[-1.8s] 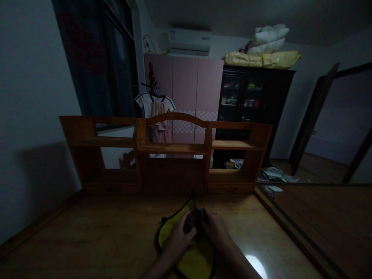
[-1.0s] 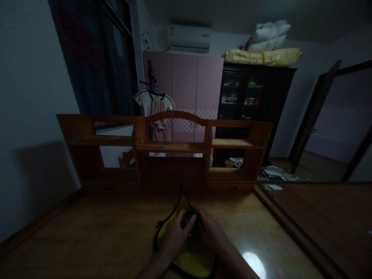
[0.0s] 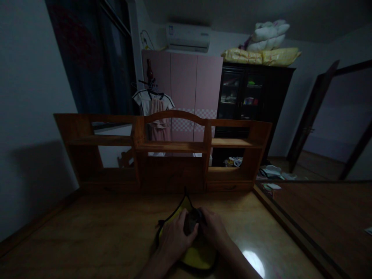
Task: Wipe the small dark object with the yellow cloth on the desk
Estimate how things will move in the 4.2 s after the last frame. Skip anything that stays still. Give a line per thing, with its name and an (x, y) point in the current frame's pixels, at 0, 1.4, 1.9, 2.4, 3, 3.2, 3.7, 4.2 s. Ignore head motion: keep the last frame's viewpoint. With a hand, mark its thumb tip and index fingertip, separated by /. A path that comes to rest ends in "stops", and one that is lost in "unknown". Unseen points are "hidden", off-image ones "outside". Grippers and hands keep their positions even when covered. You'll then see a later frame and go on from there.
yellow cloth with dark edging: (189, 242) (184, 232) (185, 235) (185, 235) (186, 237) stops
left hand: (195, 224)/(190, 214) (190, 216)/(188, 211) (192, 216)/(188, 206) (199, 226)/(192, 209) (194, 216)/(196, 212) stops
right hand: (202, 221)/(197, 216) (199, 220)/(193, 214) (201, 217)/(198, 206) (200, 216)/(194, 213) unknown

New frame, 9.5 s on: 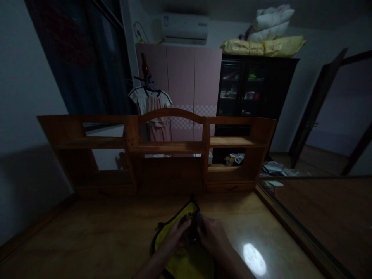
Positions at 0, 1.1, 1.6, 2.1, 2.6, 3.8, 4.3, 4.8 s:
yellow cloth with dark edging: (184, 246) (185, 249) (187, 255) (178, 248) (177, 242) (187, 256) stops
right hand: (201, 226)/(196, 223) (200, 226)/(196, 222) (200, 227)/(196, 219) (199, 226)/(195, 220) (200, 217)/(196, 211) (197, 227)/(191, 216) (199, 225)/(196, 223) (197, 234)/(192, 216)

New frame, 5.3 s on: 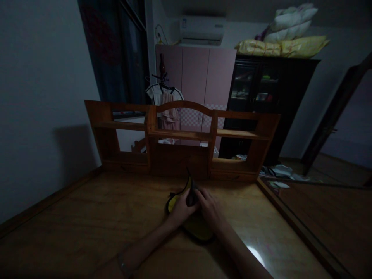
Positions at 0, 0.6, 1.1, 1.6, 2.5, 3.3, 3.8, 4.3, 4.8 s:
yellow cloth with dark edging: (192, 215) (193, 216) (193, 216) (193, 215) (194, 216) (194, 218) (185, 226) (184, 223) (186, 222)
left hand: (201, 201)/(197, 190) (199, 197)/(198, 190) (196, 192)/(196, 189) (194, 193)/(195, 190) (193, 194)/(193, 194) (195, 197)/(197, 195) (196, 200)/(196, 192) (196, 197)/(197, 189) (196, 196)/(197, 187)

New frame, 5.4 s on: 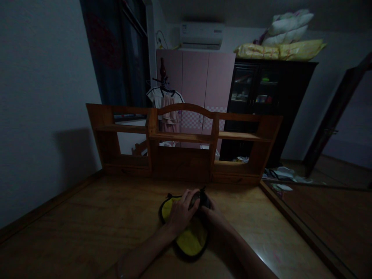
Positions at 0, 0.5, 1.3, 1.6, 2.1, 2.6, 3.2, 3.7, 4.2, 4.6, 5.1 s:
yellow cloth with dark edging: (187, 227) (187, 227) (185, 227) (186, 227) (186, 228) (186, 227) (185, 227) (186, 227) (186, 226) (188, 222) (190, 220)
left hand: (198, 200)/(200, 190) (199, 201)/(200, 191) (199, 200)/(200, 192) (199, 201)/(200, 192) (200, 201)/(201, 193) (200, 201)/(201, 194) (199, 201)/(201, 194) (193, 194)/(195, 189) (198, 199)/(199, 191) stops

